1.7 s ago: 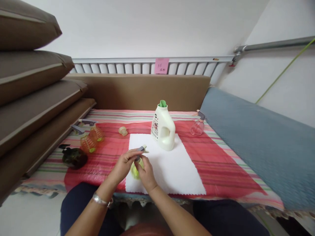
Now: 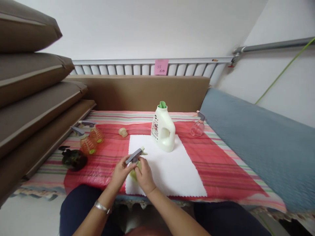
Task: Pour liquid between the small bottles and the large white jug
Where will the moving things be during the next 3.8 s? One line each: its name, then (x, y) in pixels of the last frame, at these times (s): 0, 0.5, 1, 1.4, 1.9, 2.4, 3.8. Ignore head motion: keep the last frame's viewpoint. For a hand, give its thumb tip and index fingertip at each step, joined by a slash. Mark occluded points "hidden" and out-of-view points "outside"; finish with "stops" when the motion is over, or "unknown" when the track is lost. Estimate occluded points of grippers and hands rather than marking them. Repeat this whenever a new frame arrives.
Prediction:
round yellow spray bottle with grey trigger: (135, 170) (136, 169) (132, 165) (135, 174) (139, 174) (142, 174) (152, 174)
left hand: (136, 162)/(133, 153) (137, 162)/(134, 156) (126, 154)/(127, 150) (128, 158)/(132, 151) unknown
right hand: (136, 165)/(135, 157) (131, 175)/(139, 157) (129, 178)/(136, 153) (134, 192)/(135, 155) unknown

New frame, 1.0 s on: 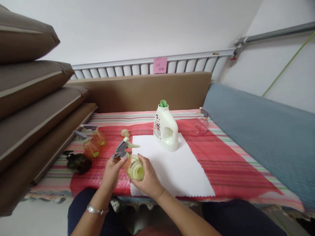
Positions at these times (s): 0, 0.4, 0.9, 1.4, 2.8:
round yellow spray bottle with grey trigger: (134, 167) (137, 177) (142, 177) (145, 177) (156, 176)
right hand: (132, 180)/(139, 155) (138, 197)/(137, 158) unknown

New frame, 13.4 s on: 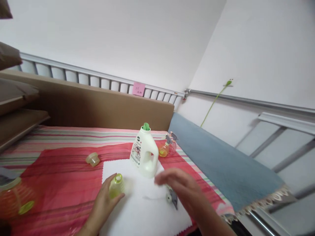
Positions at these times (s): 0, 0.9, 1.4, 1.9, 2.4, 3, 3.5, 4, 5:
large white jug with green spout: (145, 151) (153, 159) (164, 187) (161, 187) (160, 181) (160, 181) (161, 179) stops

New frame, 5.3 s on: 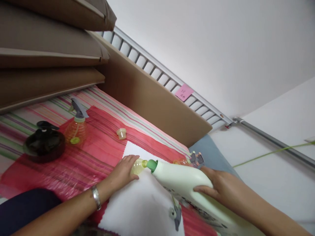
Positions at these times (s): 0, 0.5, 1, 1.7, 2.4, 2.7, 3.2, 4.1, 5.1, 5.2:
left hand: (137, 177)/(140, 157) (137, 176)/(137, 154) stops
right hand: (195, 184)/(198, 178) (195, 183)/(196, 175) (196, 183)/(198, 177) (196, 181)/(198, 175) (195, 181)/(198, 176) (195, 181)/(197, 174) stops

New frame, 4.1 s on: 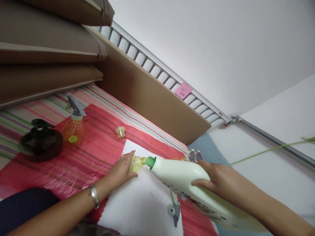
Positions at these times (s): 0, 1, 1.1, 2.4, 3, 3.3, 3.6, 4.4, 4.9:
ribbed yellow small bottle: (137, 164) (137, 164) (137, 163) (137, 163) (132, 160) (132, 164) (129, 162) (133, 180) (134, 179)
grey spray head with dip tube: (175, 210) (175, 210) (175, 210) (175, 210) (175, 210) (175, 210) (175, 210) (168, 203) (176, 204)
large white jug with green spout: (189, 186) (189, 186) (189, 185) (188, 191) (179, 162) (166, 147) (163, 147) stops
left hand: (135, 173)/(135, 151) (135, 173)/(136, 151) (135, 173)/(136, 151) (135, 172)/(136, 154) (133, 168)/(133, 151) (131, 173)/(133, 152) (130, 170)/(130, 152) (136, 186)/(134, 167) (135, 187)/(134, 167)
right hand: (193, 178)/(194, 169) (194, 177)/(196, 171) (194, 177)/(196, 171) (190, 182)/(193, 177) (192, 159)/(194, 164) (174, 149)/(174, 153) (166, 152)/(167, 153) (176, 213)/(177, 200) (184, 214)/(181, 207)

